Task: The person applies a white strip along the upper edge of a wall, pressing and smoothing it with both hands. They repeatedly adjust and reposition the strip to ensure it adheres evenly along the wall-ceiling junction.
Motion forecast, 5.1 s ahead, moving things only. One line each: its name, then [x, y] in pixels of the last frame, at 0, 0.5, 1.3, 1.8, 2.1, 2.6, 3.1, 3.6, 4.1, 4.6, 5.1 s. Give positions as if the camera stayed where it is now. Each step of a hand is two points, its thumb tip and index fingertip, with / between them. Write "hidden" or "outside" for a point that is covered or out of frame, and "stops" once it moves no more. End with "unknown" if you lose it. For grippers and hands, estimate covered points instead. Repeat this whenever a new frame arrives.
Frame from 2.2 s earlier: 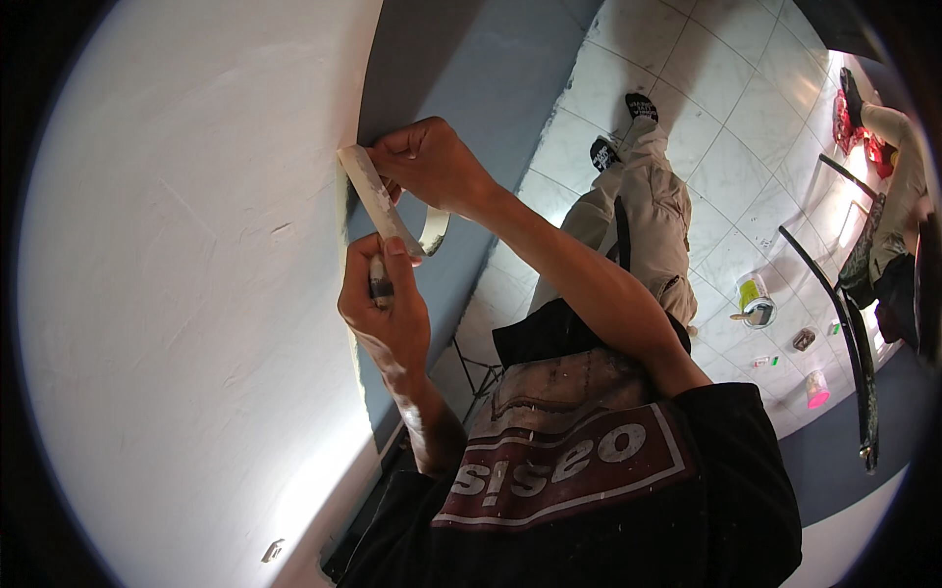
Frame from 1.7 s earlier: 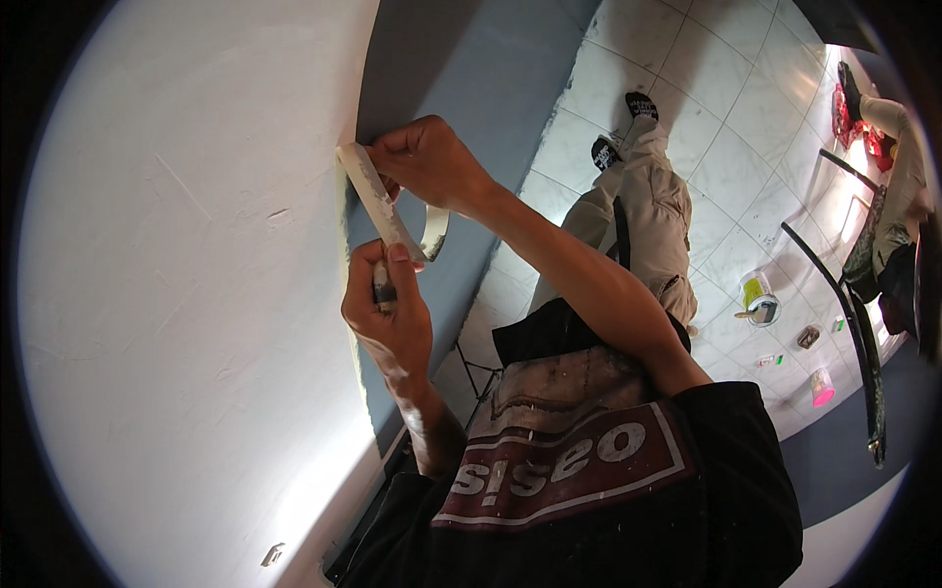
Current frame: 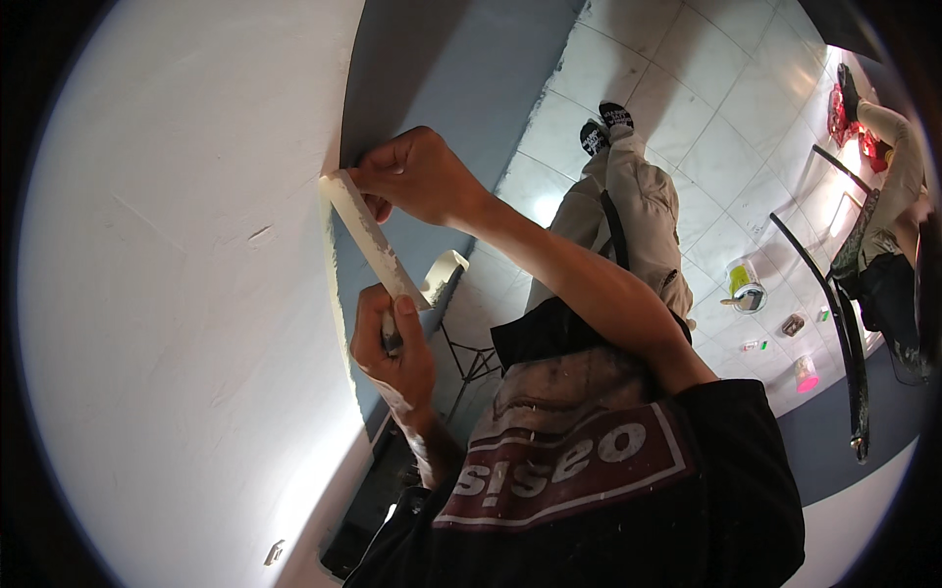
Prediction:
strip of masking tape: [378, 247] [382, 243] [376, 251] [380, 255] [382, 260] [384, 261] [386, 266] [386, 268] [384, 269] [386, 269] [383, 277]
crumpled ball of masking tape: [391, 332] [400, 335] [395, 341] [404, 348] [410, 350] [418, 353] [421, 357] [423, 361] [420, 365] [425, 366] [424, 372]
left hand: [399, 294]/[402, 300] [410, 299]/[411, 301] [410, 305]/[408, 311] [420, 315]/[420, 313] [427, 321]/[425, 318] [433, 324]/[433, 317] [438, 328]/[434, 323] [449, 331]/[440, 335] [440, 337]/[435, 339] [451, 337]/[442, 340] [444, 346]/[438, 345]
right hand: [346, 174]/[354, 194] [351, 175]/[352, 192] [347, 190]/[349, 203] [348, 194]/[347, 202] [349, 202]/[348, 207] [349, 202]/[349, 206] [351, 209]/[350, 208] [350, 212]/[349, 210] [349, 210]/[348, 212] [349, 209]/[347, 210] [345, 217]/[347, 220]

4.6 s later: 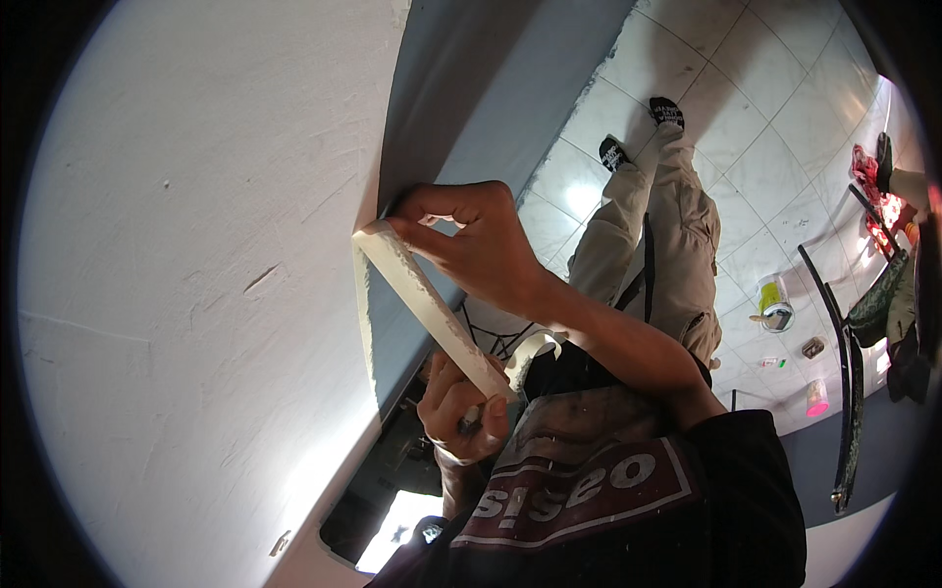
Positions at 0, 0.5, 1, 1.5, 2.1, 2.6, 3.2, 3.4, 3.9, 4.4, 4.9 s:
strip of masking tape: [431, 309] [427, 317] [427, 322] [426, 328] [430, 318] [431, 321] [433, 330] stops
crumpled ball of masking tape: [471, 419] [467, 423] [467, 426] [467, 428] [474, 424] [477, 429] stops
left hand: [503, 389]/[491, 389] [493, 396]/[485, 392] [497, 401]/[485, 400] [496, 406]/[485, 404] [502, 404]/[493, 401] [507, 408]/[497, 407] [506, 415]/[498, 412] [510, 419]/[501, 416] [508, 422]/[499, 419] [503, 419]/[493, 418] [502, 418]/[493, 417]
right hand: [387, 231]/[384, 231] [381, 241]/[383, 243] [381, 246]/[381, 247] [381, 253]/[381, 250] [378, 248]/[387, 249] [378, 253]/[389, 253] [379, 266]/[382, 262] [379, 269]/[380, 263] [380, 267]/[382, 267] stops

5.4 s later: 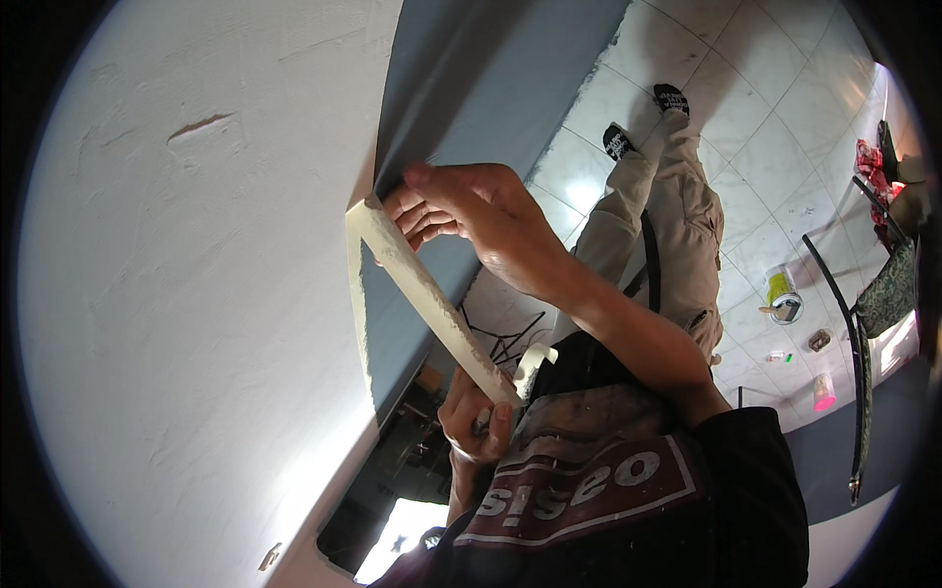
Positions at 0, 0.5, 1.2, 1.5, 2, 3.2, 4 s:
strip of masking tape: [430, 300] [433, 300] [395, 300] [430, 302] [375, 263] [380, 275] [385, 297]
crumpled ball of masking tape: [481, 422] [476, 410] [436, 397] [440, 396] [413, 378] [388, 349] [388, 360]
left hand: [507, 398]/[501, 397] [501, 389]/[481, 379] [398, 416]/[410, 374] [387, 406]/[405, 369] [381, 361]/[392, 330] [392, 294]/[402, 300] [396, 303]/[403, 315]
right hand: [391, 200]/[378, 214] [379, 210]/[364, 217] [382, 233]/[366, 242] [387, 235]/[373, 246] [392, 258]/[382, 270] [411, 286]/[413, 302] [367, 256]/[361, 267]

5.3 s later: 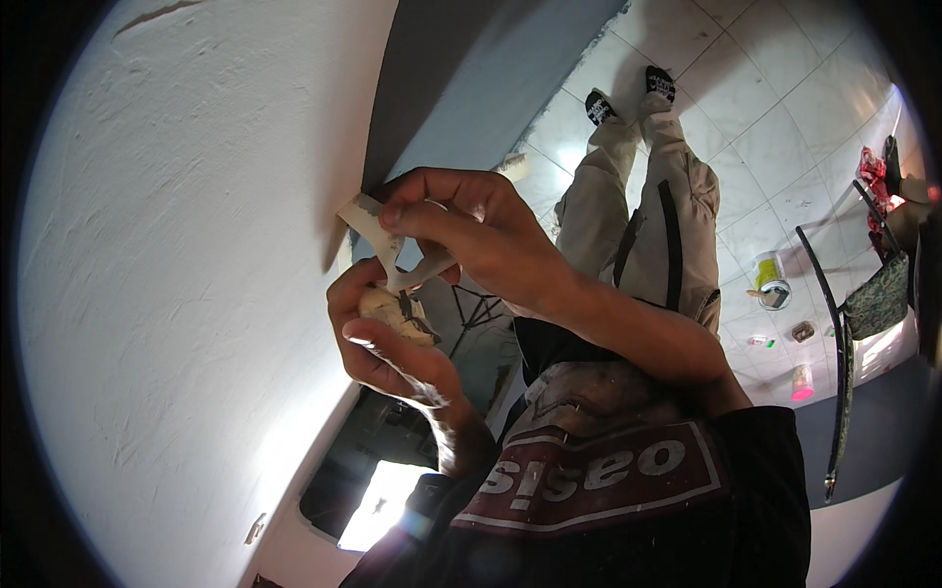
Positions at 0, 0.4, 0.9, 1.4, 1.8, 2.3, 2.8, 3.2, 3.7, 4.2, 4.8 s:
strip of masking tape: [380, 240] [376, 233] [389, 215] [413, 201] [435, 153] [451, 164] [421, 158] [400, 186] [436, 143] [473, 141] [470, 112]
crumpled ball of masking tape: [397, 315] [395, 305] [390, 294] [448, 301] [477, 310] [458, 305] [435, 237] [407, 265] [424, 260] [470, 200] hidden
left hand: [340, 325]/[374, 266] [361, 284]/[357, 233] [387, 245]/[368, 198] [470, 274]/[454, 238] [493, 302]/[483, 273] [459, 297]/[451, 272] [425, 202]/[423, 180] [406, 213]/[411, 198] [442, 215]/[426, 194] [490, 162]/[483, 155] [527, 177]/[509, 160]
right hand: [385, 219]/[375, 227] [387, 216]/[372, 216] [390, 190]/[384, 192] [410, 167]/[407, 175] [421, 115]/[428, 126] [395, 139]/[419, 127] [411, 161]/[424, 152] [414, 200]/[421, 186] [450, 121]/[455, 104] [490, 157]/[505, 119] [385, 219]/[386, 219]

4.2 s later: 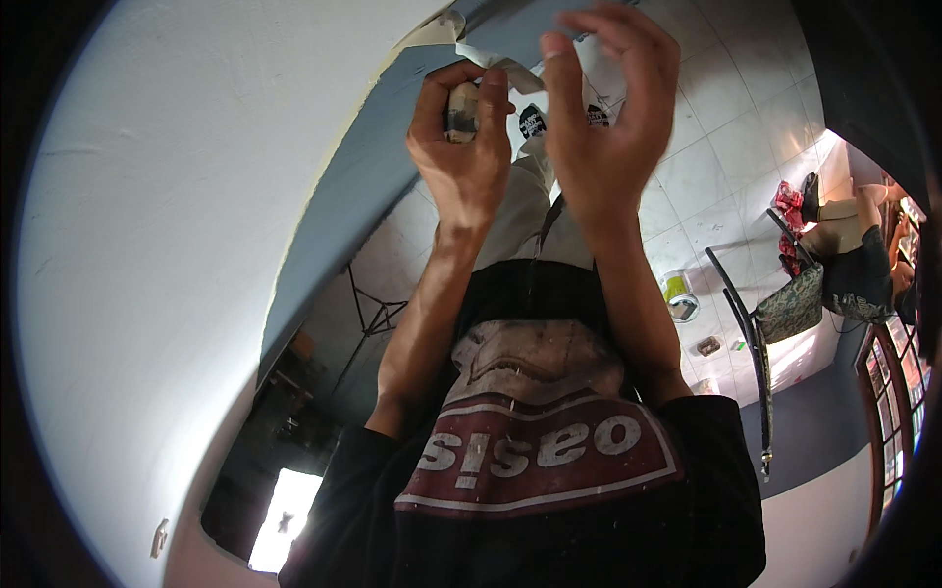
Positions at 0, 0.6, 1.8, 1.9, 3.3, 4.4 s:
strip of masking tape: [486, 57] [492, 33] [495, 40] [494, 40] [496, 30] [409, 51]
crumpled ball of masking tape: [464, 112] hidden hidden hidden hidden [504, 81]
left hand: [498, 76]/[486, 75] [525, 99]/[508, 85] [532, 102]/[513, 85] [532, 102]/[513, 85] [538, 82]/[516, 63] [519, 42]/[491, 34]
right hand: [532, 45]/[559, 18] [381, 101]/[398, 86] [379, 98]/[389, 88] [379, 98]/[388, 87] [374, 100]/[400, 79] [408, 87]/[406, 72]

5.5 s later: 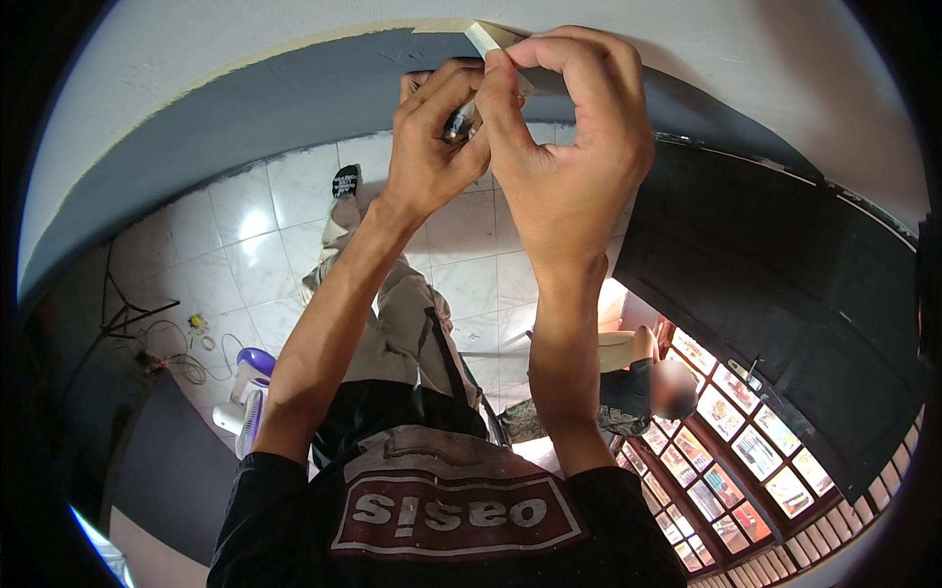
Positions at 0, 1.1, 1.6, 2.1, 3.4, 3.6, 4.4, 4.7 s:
strip of masking tape: [487, 41] [514, 58] [518, 61] [521, 66] [494, 280] [514, 305] [558, 433] hidden
crumpled ball of masking tape: [462, 122] [472, 124] [473, 124] [476, 123] [481, 325] [494, 339] [548, 444] [461, 388]
left hand: [505, 120]/[507, 95] [515, 122]/[506, 102] [513, 121]/[505, 93] [516, 123]/[506, 98] [430, 246]/[528, 267] [488, 282]/[519, 280] [477, 572]/[475, 372] [443, 350]/[468, 233]
right hand: [497, 71]/[518, 57] [527, 87]/[548, 76] [529, 89]/[547, 79] [522, 94]/[550, 93] [510, 327]/[529, 323] [480, 378]/[501, 345] [627, 397]/[490, 349] [493, 390]/[550, 309]

